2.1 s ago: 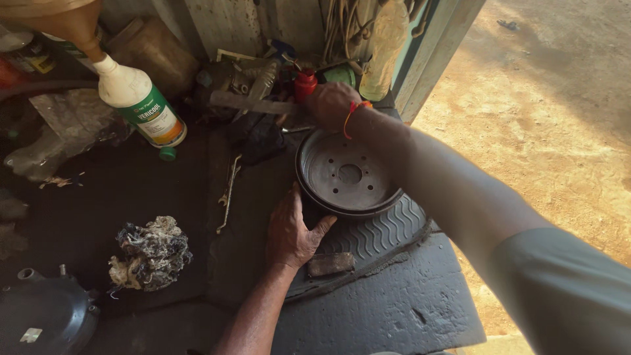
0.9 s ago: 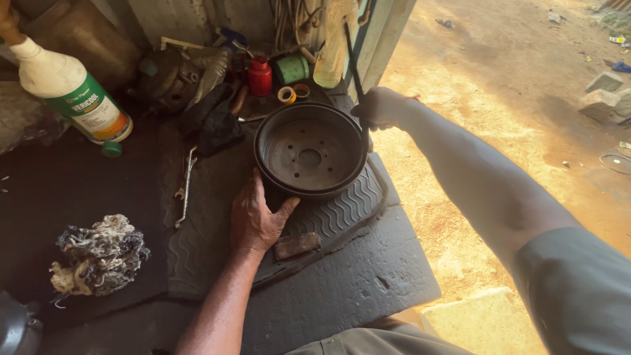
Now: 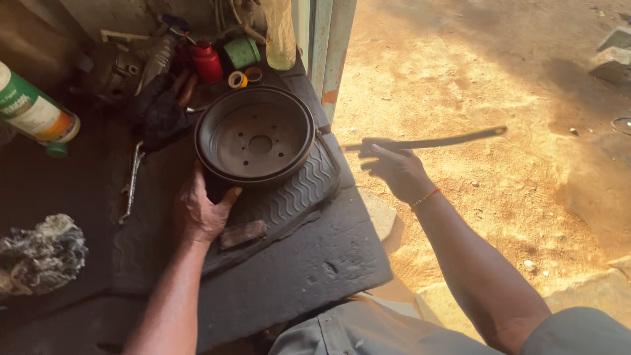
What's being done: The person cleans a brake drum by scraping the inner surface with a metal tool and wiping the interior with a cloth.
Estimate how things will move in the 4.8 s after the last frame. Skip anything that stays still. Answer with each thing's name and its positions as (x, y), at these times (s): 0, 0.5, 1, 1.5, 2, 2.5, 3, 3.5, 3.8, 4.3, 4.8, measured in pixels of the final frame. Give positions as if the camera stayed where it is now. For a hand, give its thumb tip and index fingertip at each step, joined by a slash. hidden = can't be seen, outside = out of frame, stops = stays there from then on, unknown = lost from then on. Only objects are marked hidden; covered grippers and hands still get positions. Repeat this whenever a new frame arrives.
long flat metal blade: (424, 143) (408, 212) (409, 139) (416, 129) (383, 160) (386, 156) (382, 152) (381, 152) (382, 150) (379, 147) (373, 147)
dark cloth: (161, 114) (161, 114) (161, 114) (161, 114) (161, 114) (161, 114) (161, 114) (175, 115) (176, 117) (175, 112) (228, 94)
wad of cotton waste: (37, 256) (37, 256) (37, 256) (37, 256) (37, 256) (48, 256) (70, 268) stops
left hand: (244, 189)/(200, 156) (245, 191)/(202, 158) (246, 190)/(207, 158) (244, 186)/(212, 159) (190, 208)/(166, 182) (73, 242)/(63, 232) (122, 170)/(111, 166) (166, 119)/(160, 115) (161, 116)/(152, 115) (163, 98)/(157, 101) (284, 93)/(279, 77)
right hand: (375, 148)/(365, 144) (370, 183)/(361, 176) (381, 153)/(378, 158) (349, 157)/(350, 149) (325, 185)/(325, 183) (328, 183)/(330, 181) (328, 180)/(329, 179) (325, 180)/(327, 178) (326, 177)/(327, 175) (324, 177)/(325, 175) (320, 176)/(323, 173)

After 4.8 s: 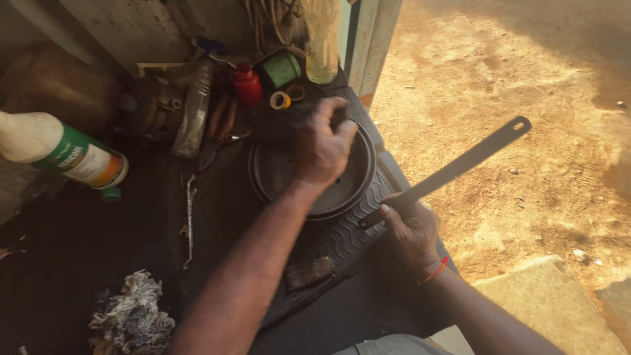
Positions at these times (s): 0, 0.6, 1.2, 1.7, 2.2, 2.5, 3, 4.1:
long flat metal blade: (447, 174) (553, 165) (487, 80) (423, 72) (382, 96) (400, 97) (406, 134) (291, 132)
dark cloth: (286, 126) (316, 146) (321, 146) (341, 156) (329, 170) (324, 174) (313, 183) (279, 180)
left hand: (348, 121)/(340, 103) (380, 158)/(373, 138) (382, 163)/(374, 137) (320, 165)/(313, 146) (266, 198)/(255, 188) (261, 197)/(255, 187) (259, 199)/(254, 188) (255, 205)/(243, 181)
right hand: (386, 206)/(387, 202) (433, 166)/(437, 159) (403, 131)/(405, 122) (374, 145)/(385, 137) (360, 157)/(377, 165) (354, 170)/(372, 172) (335, 201)/(350, 207) (271, 203)/(273, 196)

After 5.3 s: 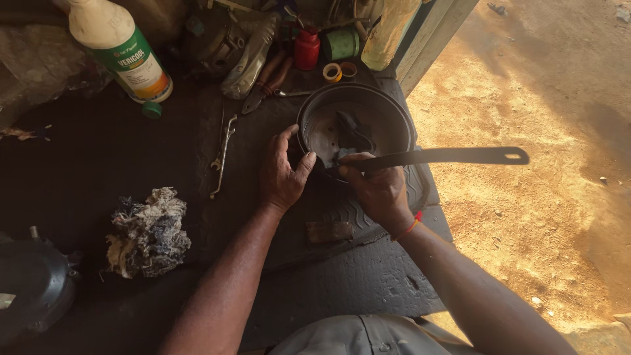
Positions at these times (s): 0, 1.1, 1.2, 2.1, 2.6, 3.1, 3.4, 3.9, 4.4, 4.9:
long flat metal blade: (434, 156) (374, 193) (392, 196) (284, 130) (255, 169) (296, 212) (289, 213) (267, 203) (271, 208) (294, 180)
left hand: (315, 152)/(295, 124) (313, 153)/(293, 124) (312, 153)/(293, 124) (302, 151)/(299, 139) (300, 153)/(294, 147) (283, 147)/(291, 136) (285, 150)/(293, 137) (282, 153)/(285, 135) (300, 163)/(284, 141) (298, 146)/(292, 129)
right hand: (341, 169)/(340, 162) (329, 178)/(328, 167) (330, 174)/(327, 163) (293, 136)/(299, 125) (289, 145)/(295, 130) (285, 149)/(294, 139) (286, 153)/(290, 141) (285, 146)/(292, 133) (287, 148)/(288, 132) (373, 121)/(377, 106)

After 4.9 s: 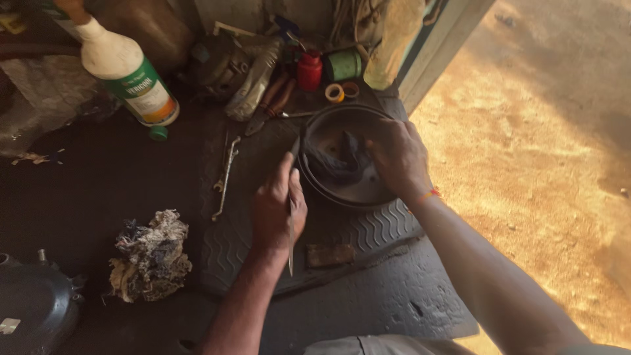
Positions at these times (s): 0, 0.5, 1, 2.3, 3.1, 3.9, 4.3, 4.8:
long flat metal blade: (292, 207) (260, 153) (258, 118) (281, 74) (362, 64) (329, 64) (314, 65) (343, 83)
dark cloth: (337, 163) (340, 154) (344, 148) (355, 135) (362, 142) (354, 139) (352, 143) (354, 146)
left hand: (294, 173)/(289, 157) (284, 131)/(286, 119) (286, 105)/(291, 100) (324, 80)/(326, 80) (365, 64)/(360, 73) (325, 107)/(324, 102) stops
right hand: (370, 144)/(373, 129) (373, 141)/(380, 130) (383, 136)/(390, 126) (409, 122)/(410, 118) (395, 101)/(403, 89) (344, 82)/(347, 74) (343, 93)/(341, 80) (371, 93)/(365, 87)

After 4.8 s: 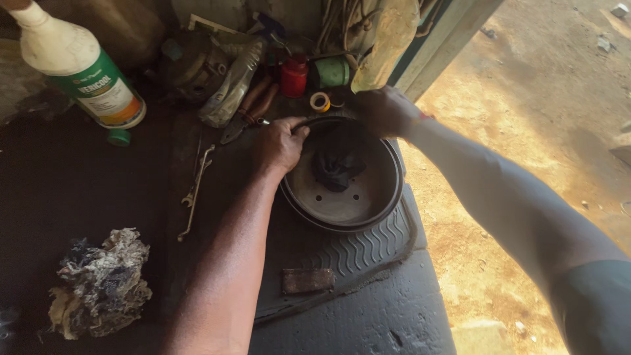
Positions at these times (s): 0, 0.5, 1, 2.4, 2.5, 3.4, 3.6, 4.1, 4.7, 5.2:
long flat metal blade: (330, 97) (410, 49) (393, 54) (395, 112) (370, 111) (424, 93) (358, 32) (377, 110) (470, 44) (438, 68)
dark cloth: (337, 164) (340, 162) (339, 162) (341, 159) (343, 157) (368, 137) (358, 126) (319, 127) (324, 136) (323, 135)
left hand: (307, 127)/(304, 119) (312, 127)/(308, 119) (311, 129)/(307, 121) (311, 127)/(306, 120) (311, 128)/(306, 120) (312, 128)/(307, 121) (309, 129)/(304, 123) (295, 135)/(291, 132) (294, 140)/(292, 142) (293, 140)/(291, 144)
right hand: (359, 110)/(353, 102) (370, 104)/(375, 100) (347, 110)/(343, 103) (392, 117)/(391, 112) (380, 128)/(384, 124) (416, 95)/(418, 95) (351, 73)/(350, 68) (374, 110)/(376, 106) (405, 77)/(394, 88) (373, 109)/(367, 102)

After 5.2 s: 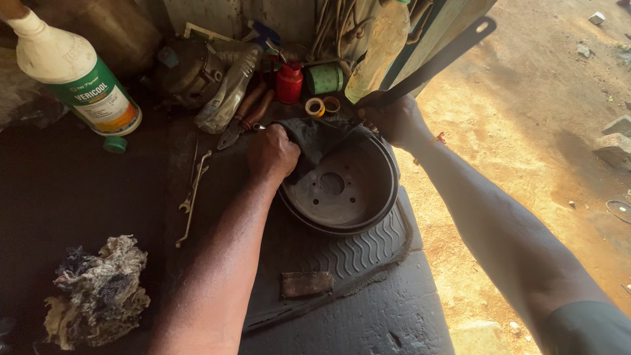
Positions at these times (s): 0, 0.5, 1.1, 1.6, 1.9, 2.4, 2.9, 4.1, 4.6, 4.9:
long flat metal blade: (426, 72) (402, 84) (454, 116) (437, 114) (439, 120) (446, 148) (459, 156) (466, 184) (431, 232) (386, 248)
dark cloth: (315, 139) (316, 141) (344, 160) (354, 173) (352, 175) (354, 182) (366, 217) (359, 196) (340, 190) (319, 197)
left hand: (285, 144)/(284, 148) (286, 142)/(284, 144) (305, 133)/(300, 125) (304, 132)/(299, 124) (304, 131)/(299, 124) (305, 129)/(300, 122) (371, 200)/(362, 176) (336, 233)/(311, 210) (291, 221)/(273, 189) (288, 226)/(268, 193)
right hand: (363, 113)/(358, 107) (363, 115)/(361, 111) (400, 164)/(406, 164) (408, 174)/(404, 180) (402, 186)/(404, 187) (393, 202)/(391, 207) (391, 188)/(387, 210) (440, 198)/(430, 200) (382, 221)/(386, 226) (327, 229)/(330, 232)

